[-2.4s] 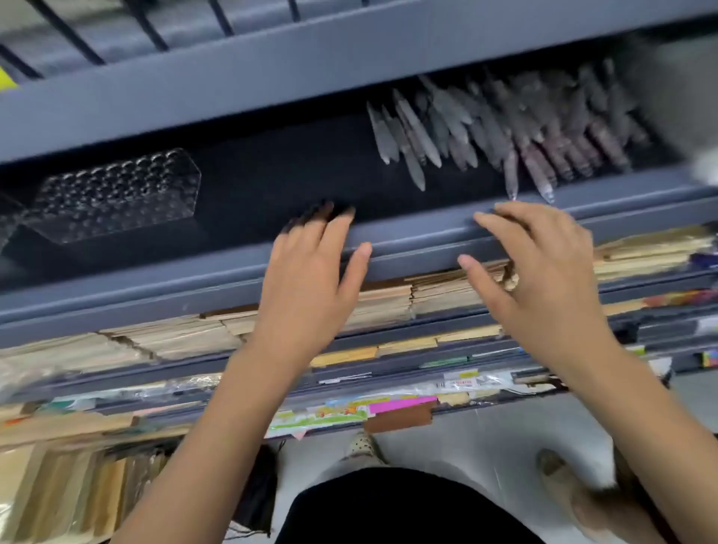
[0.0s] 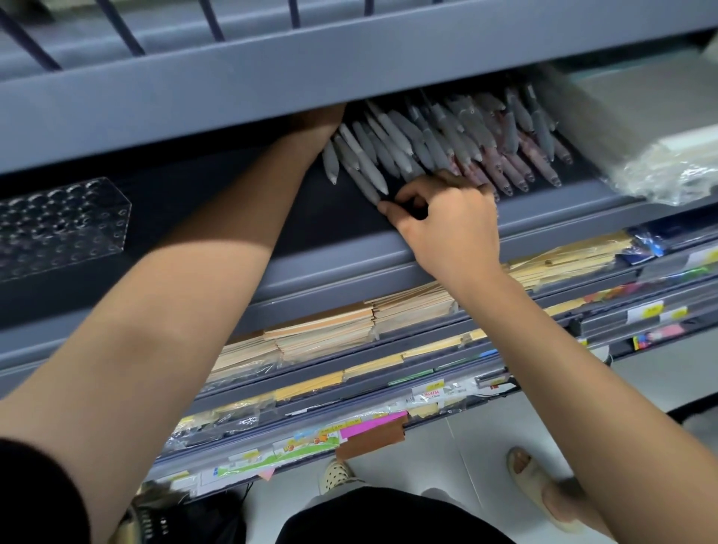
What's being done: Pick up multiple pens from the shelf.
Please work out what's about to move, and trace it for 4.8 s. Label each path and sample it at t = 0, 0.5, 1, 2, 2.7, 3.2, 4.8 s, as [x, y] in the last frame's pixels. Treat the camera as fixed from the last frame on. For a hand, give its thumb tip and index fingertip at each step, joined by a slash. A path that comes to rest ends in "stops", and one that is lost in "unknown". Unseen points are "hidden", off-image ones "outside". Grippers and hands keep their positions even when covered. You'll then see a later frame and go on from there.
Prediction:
bunch of gray and pink pens: [361, 151] [356, 159] [353, 163] [364, 165] [366, 160] [371, 159] [325, 169]
right hand: [382, 194]/[399, 199] [376, 192]/[399, 198] [379, 186]/[389, 193] [439, 178]/[441, 164] [455, 164]/[449, 154] [456, 157]/[457, 141] [442, 153]/[434, 189]

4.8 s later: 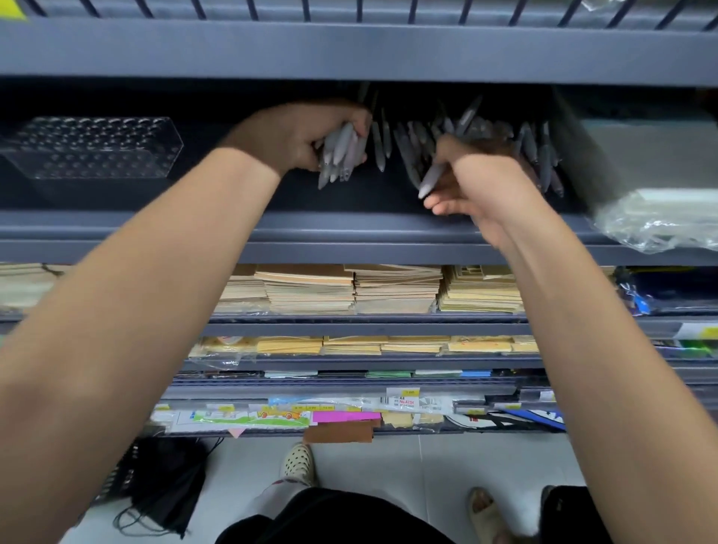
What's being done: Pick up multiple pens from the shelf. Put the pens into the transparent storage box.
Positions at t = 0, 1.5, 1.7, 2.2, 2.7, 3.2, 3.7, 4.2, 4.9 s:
bunch of gray and pink pens: [340, 148] outside outside outside outside outside outside outside outside
gray pen: [449, 148] outside outside outside outside outside outside outside outside
left hand: [360, 138]/[360, 144] outside outside outside outside outside outside outside outside
right hand: [437, 155]/[423, 184] outside outside outside outside outside outside outside outside

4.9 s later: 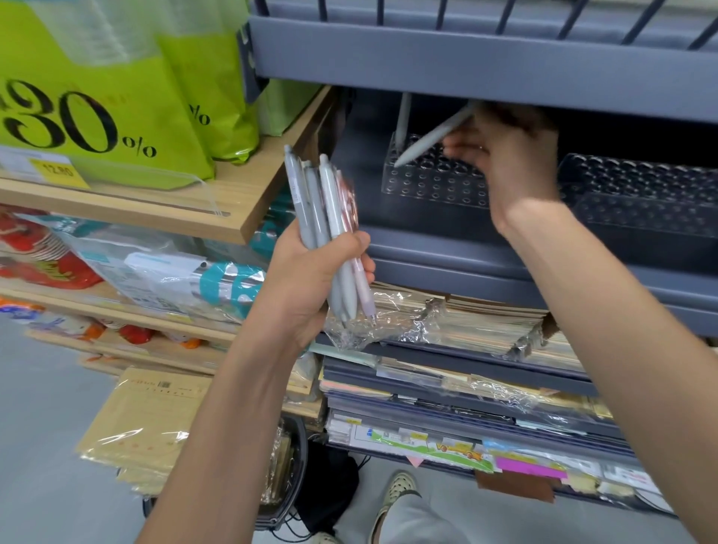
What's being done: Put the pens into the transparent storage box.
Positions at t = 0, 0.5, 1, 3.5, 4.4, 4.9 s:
bunch of gray and pink pens: [330, 233] [325, 237] [328, 241] [439, 236] [345, 261] [317, 271]
gray pen: [438, 133] [419, 130] [400, 126] [402, 129] [402, 129] hidden
pink pen: hidden [352, 235] [356, 244] [596, 157] [592, 148] [592, 148]
gray pen: hidden hidden hidden [471, 230] [446, 128] [424, 129]
pink pen: hidden hidden hidden [461, 251] [371, 278] [345, 282]
left hand: [365, 237]/[350, 218] [362, 239]/[354, 231] [370, 249]/[361, 236] [472, 240]/[468, 233] [383, 255]/[366, 242] [353, 265]/[336, 253]

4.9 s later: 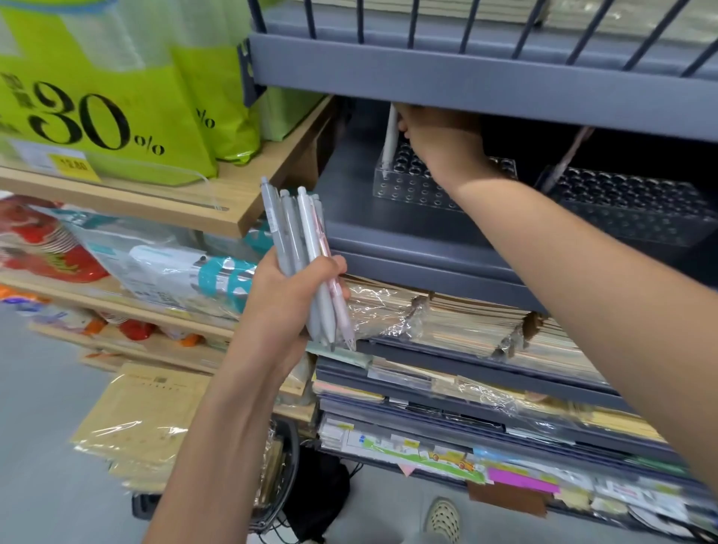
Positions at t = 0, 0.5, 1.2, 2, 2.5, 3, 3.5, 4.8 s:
bunch of gray and pink pens: [307, 264] [315, 263] [335, 244] [277, 259] [279, 258] [291, 260] [313, 261] [353, 262]
gray pen: [412, 138] [390, 138] [392, 136] [392, 136] hidden hidden hidden hidden
gray pen: hidden [339, 240] [415, 233] [398, 147] [386, 147] stops
gray pen: hidden hidden hidden hidden hidden [308, 241] [342, 249] [443, 202]
pink pen: [333, 275] [339, 277] [368, 258] [286, 245] [288, 247] [304, 246] [329, 255] [370, 259]
left hand: [341, 259]/[326, 248] [351, 262]/[343, 250] [358, 234]/[357, 229] [304, 251]/[292, 241] [310, 252]/[302, 240] [320, 251]/[320, 247] [340, 256]/[339, 242] [387, 257]/[377, 248]

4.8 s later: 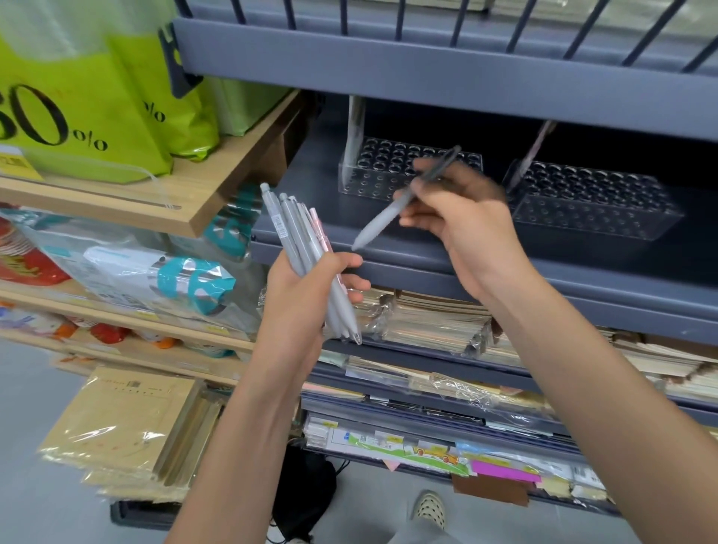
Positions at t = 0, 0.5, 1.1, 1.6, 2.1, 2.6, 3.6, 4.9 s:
bunch of gray and pink pens: [312, 261] [300, 260] [278, 262] [272, 273] [260, 275] [300, 272] [381, 250] [387, 251]
gray pen: [405, 199] [393, 122] [369, 128] stops
pink pen: [330, 258] [320, 264] [303, 263] [298, 275] [293, 275] [327, 275] [570, 154] [534, 161]
left hand: [348, 256]/[337, 247] [326, 250]/[316, 243] [309, 254]/[298, 249] [305, 265]/[293, 260] [297, 262]/[290, 256] [332, 263]/[327, 252] [407, 232]/[399, 233] [417, 235]/[414, 240]
right hand: [415, 187]/[412, 170] [425, 115]/[411, 123] [367, 95]/[376, 111] [342, 129]/[357, 125] [338, 135]/[355, 135] [325, 223]/[322, 226] [622, 156]/[626, 144] [556, 125]/[559, 112]

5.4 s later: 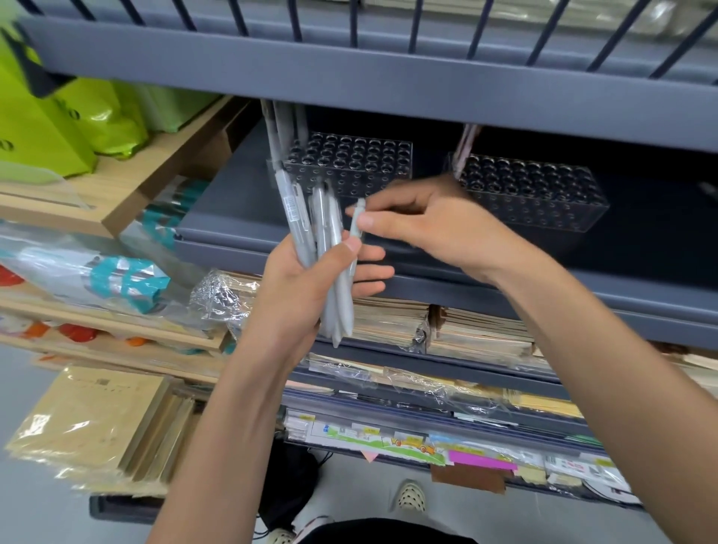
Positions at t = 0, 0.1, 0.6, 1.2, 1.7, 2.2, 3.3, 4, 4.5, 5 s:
bunch of gray and pink pens: [317, 252] [312, 249] [251, 254] [202, 266] [194, 275] [207, 266] [217, 250] [224, 253] [219, 252] [228, 248]
gray pen: [351, 258] [348, 255] [326, 183] [304, 121] [292, 122] [265, 121] [265, 121] hidden hidden hidden
gray pen: hidden hidden hidden [223, 277] [213, 286] [229, 276] [316, 129] [289, 128] [268, 129] [268, 129]
gray pen: hidden hidden hidden hidden hidden [220, 268] [238, 263] [243, 265] [248, 260] [274, 249]
left hand: [352, 237]/[359, 229] [346, 235]/[356, 230] [278, 237]/[282, 238] [225, 247]/[230, 243] [219, 261]/[226, 266] [223, 248]/[236, 243] [236, 234]/[248, 235] [239, 244]/[252, 254] [241, 240]/[249, 239] [244, 226]/[259, 232]
right hand: [357, 219]/[353, 213] [356, 215]/[350, 212] [327, 171]/[325, 174] [323, 98]/[317, 113] [296, 106]/[300, 114] [237, 169]/[253, 185] [348, 105]/[344, 108] [286, 108]/[294, 126] [270, 125]/[283, 151] [283, 191]/[278, 182]

